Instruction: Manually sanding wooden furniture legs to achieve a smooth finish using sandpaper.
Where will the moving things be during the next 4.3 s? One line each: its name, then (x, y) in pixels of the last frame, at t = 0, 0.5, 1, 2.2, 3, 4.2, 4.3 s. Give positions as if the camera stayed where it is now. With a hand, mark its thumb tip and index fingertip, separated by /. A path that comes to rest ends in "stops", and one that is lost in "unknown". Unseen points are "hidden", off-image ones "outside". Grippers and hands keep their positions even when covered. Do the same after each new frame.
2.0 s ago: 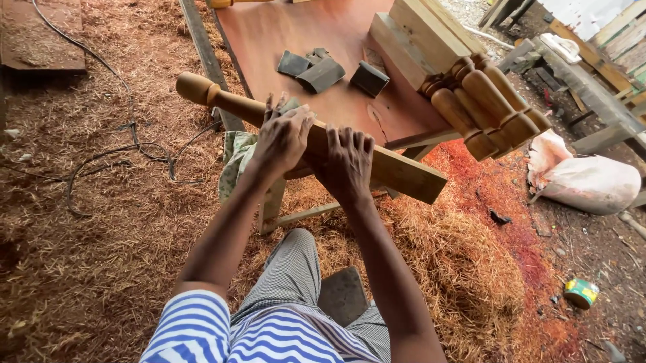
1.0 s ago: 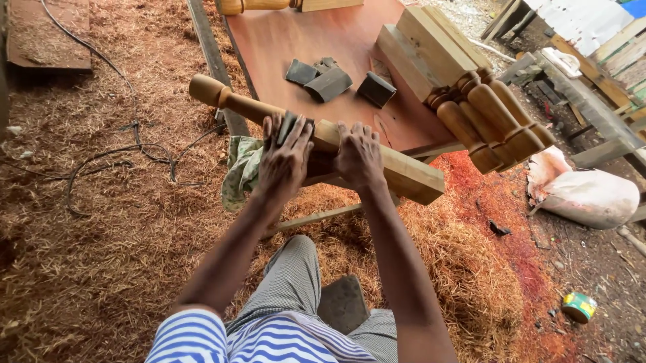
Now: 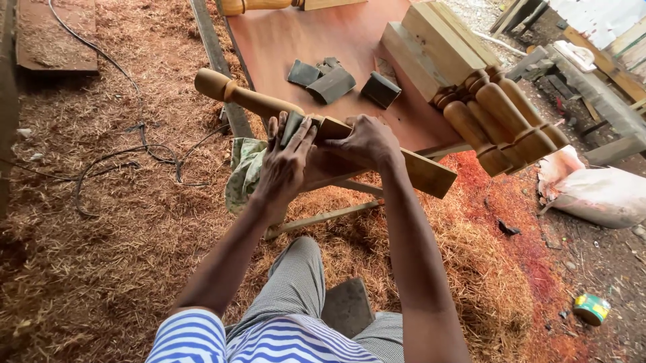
turned wooden furniture leg: (323, 128) (318, 134) (319, 136) (317, 138) (314, 139) (322, 148) (319, 148)
folded piece of sandpaper: (293, 126) (290, 125) (289, 127) (288, 120) (255, 159) (293, 116) (291, 122)
left hand: (309, 144)/(310, 126) (312, 141)/(310, 127) (311, 143)/(308, 130) (310, 134)/(306, 122) (279, 174)/(279, 156) (314, 133)/(312, 122) (310, 142)/(310, 129)
right hand: (323, 147)/(338, 131) (337, 149)/(342, 126) (345, 144)/(344, 122) (345, 147)/(342, 124) (325, 155)/(343, 126) (316, 170)/(338, 134) (316, 170)/(338, 134)

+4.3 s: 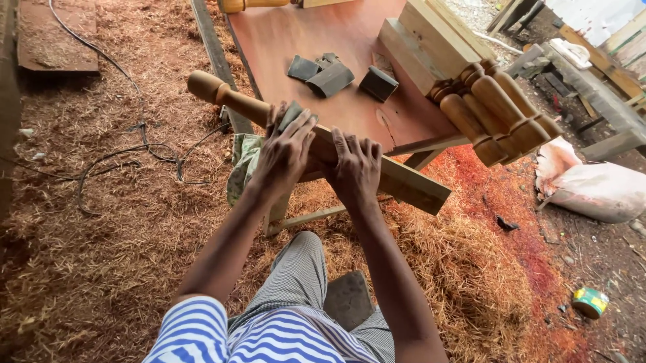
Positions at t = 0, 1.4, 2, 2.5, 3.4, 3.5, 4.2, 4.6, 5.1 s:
turned wooden furniture leg: (319, 140) (325, 126) stops
folded piece of sandpaper: (292, 115) (278, 119) (291, 104) (282, 118) (290, 111) (285, 123) (286, 109) (290, 116) (293, 98)
left hand: (310, 134)/(310, 122) (301, 138)/(299, 119) (301, 125)/(308, 108) (295, 143)/(302, 124) (299, 133)/(308, 115) (292, 143)/(303, 122) (305, 129)/(305, 118) (304, 139)/(307, 116) (311, 118)/(311, 116)
right hand: (316, 162)/(338, 127) (321, 148)/(348, 116) (316, 145)/(344, 120) (317, 147)/(341, 121) (318, 146)/(341, 122) (319, 146)/(341, 122) (318, 145)/(343, 119) (319, 147)/(344, 121) (323, 149)/(347, 119)

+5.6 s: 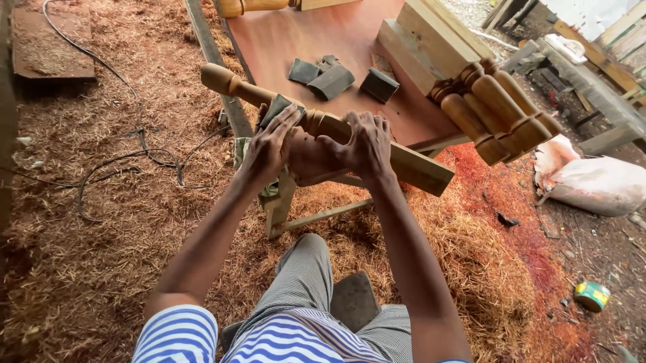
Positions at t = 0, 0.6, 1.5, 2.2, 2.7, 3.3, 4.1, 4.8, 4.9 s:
folded piece of sandpaper: (279, 110) (296, 96) (290, 95) (290, 110) (291, 85) (292, 104) (282, 116) (289, 93) (291, 97)
left hand: (292, 132)/(296, 112) (310, 118)/(312, 103) (305, 114)/(308, 106) (301, 131)/(308, 110) (314, 109)/(308, 114) (305, 124)/(311, 112) (298, 139)/(301, 120) (308, 113)/(298, 122) (306, 118)/(301, 124)
right hand: (320, 140)/(347, 116) (312, 142)/(347, 124) (307, 142)/(341, 122) (311, 139)/(345, 126) (308, 142)/(340, 118) (315, 144)/(342, 127) (340, 151)/(339, 114) stops

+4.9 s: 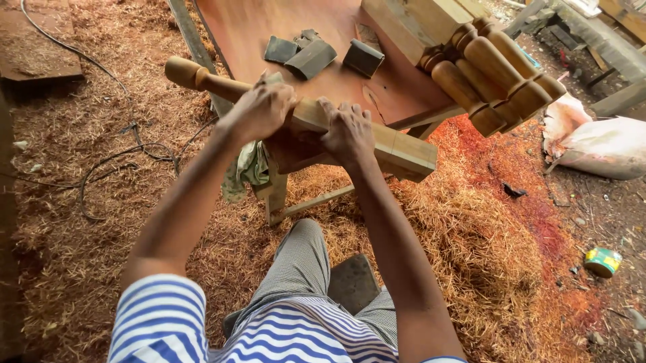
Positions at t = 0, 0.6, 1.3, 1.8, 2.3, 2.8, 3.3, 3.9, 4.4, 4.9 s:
turned wooden furniture leg: (304, 114) (307, 116) (289, 114) (284, 111) (289, 113) (285, 114) (323, 101) (324, 104) (318, 106) (328, 110)
folded piece of sandpaper: (274, 81) (269, 94) (257, 100) (255, 117) (267, 90) (259, 89) (257, 92) (303, 79) (293, 91) (302, 78)
left hand: (291, 102)/(287, 108) (288, 112)/(291, 98) (278, 120)/(280, 104) (273, 140)/(275, 119) (286, 108)/(289, 97) (275, 103)/(281, 88) (272, 107)/(276, 89) (314, 103)/(319, 90) (309, 113)/(313, 94) (320, 97)/(318, 94)
right hand: (329, 132)/(323, 96) (333, 136)/(327, 99) (312, 141)/(315, 99) (315, 140)/(317, 98) (318, 137)/(316, 100) (320, 137)/(316, 99) (330, 120)/(359, 89) (329, 127)/(357, 107) (326, 128)/(351, 104) (354, 120)/(354, 102)

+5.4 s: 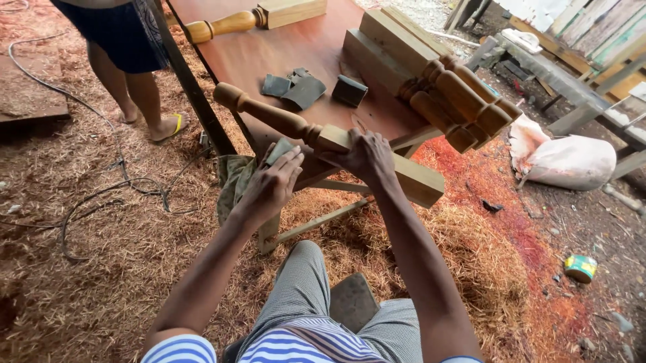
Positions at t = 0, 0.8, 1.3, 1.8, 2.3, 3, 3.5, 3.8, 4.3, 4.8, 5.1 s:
turned wooden furniture leg: (323, 138) (453, 224) (455, 230) (484, 257) (488, 255) (466, 266) (464, 270) (464, 273) (468, 272) (458, 263) (446, 260)
folded piece of sandpaper: (280, 151) (404, 204) (419, 191) (490, 230) (491, 229) (459, 247) (472, 244) (472, 253) (484, 273) (467, 261) (456, 261)
left hand: (299, 170)/(300, 155) (401, 211)/(414, 192) (416, 198)/(409, 164) (489, 236)/(494, 221) (489, 234)/(493, 230) (455, 247)/(463, 247) (470, 251)/(472, 252) (470, 259)/(478, 258) (483, 270)/(478, 265) (462, 260)/(471, 254) (453, 260)/(466, 254)
right hand: (323, 161)/(353, 142) (448, 244)/(440, 250) (450, 247)/(446, 247) (482, 269)/(467, 269) (499, 277)/(460, 271) (460, 278)/(454, 285) (467, 282)/(452, 289) (465, 284)/(451, 291) (449, 283)/(468, 287) (448, 283)/(453, 278) (450, 291)/(435, 288)

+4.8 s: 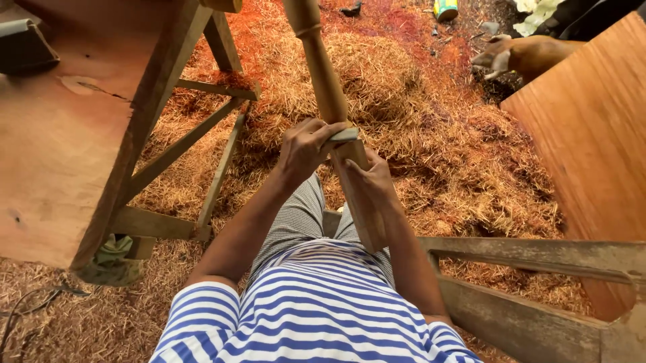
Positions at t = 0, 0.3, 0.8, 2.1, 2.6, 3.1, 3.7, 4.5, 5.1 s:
turned wooden furniture leg: (342, 136) (333, 141) (360, 133) (403, 83) (384, 126) (375, 130) (383, 130) stops
folded piece of sandpaper: (343, 135) (330, 148) (358, 135) (321, 113) (370, 121) (358, 126) (373, 138) (389, 143) (396, 146)
left hand: (339, 136)/(342, 125) (329, 148)/(334, 135) (356, 133)/(359, 123) (327, 121)/(326, 111) (373, 123)/(377, 117) (361, 127)/(365, 120) (369, 133)/(374, 126) (377, 140)/(384, 128) (382, 144)/(381, 132)
right hand: (345, 163)/(349, 151) (350, 170)/(343, 169) (375, 161)/(359, 160) (395, 122)/(374, 131) (373, 153)/(386, 147) (376, 161)/(371, 160) (370, 163)/(389, 152) (363, 166)/(394, 151) (361, 168)/(391, 157)

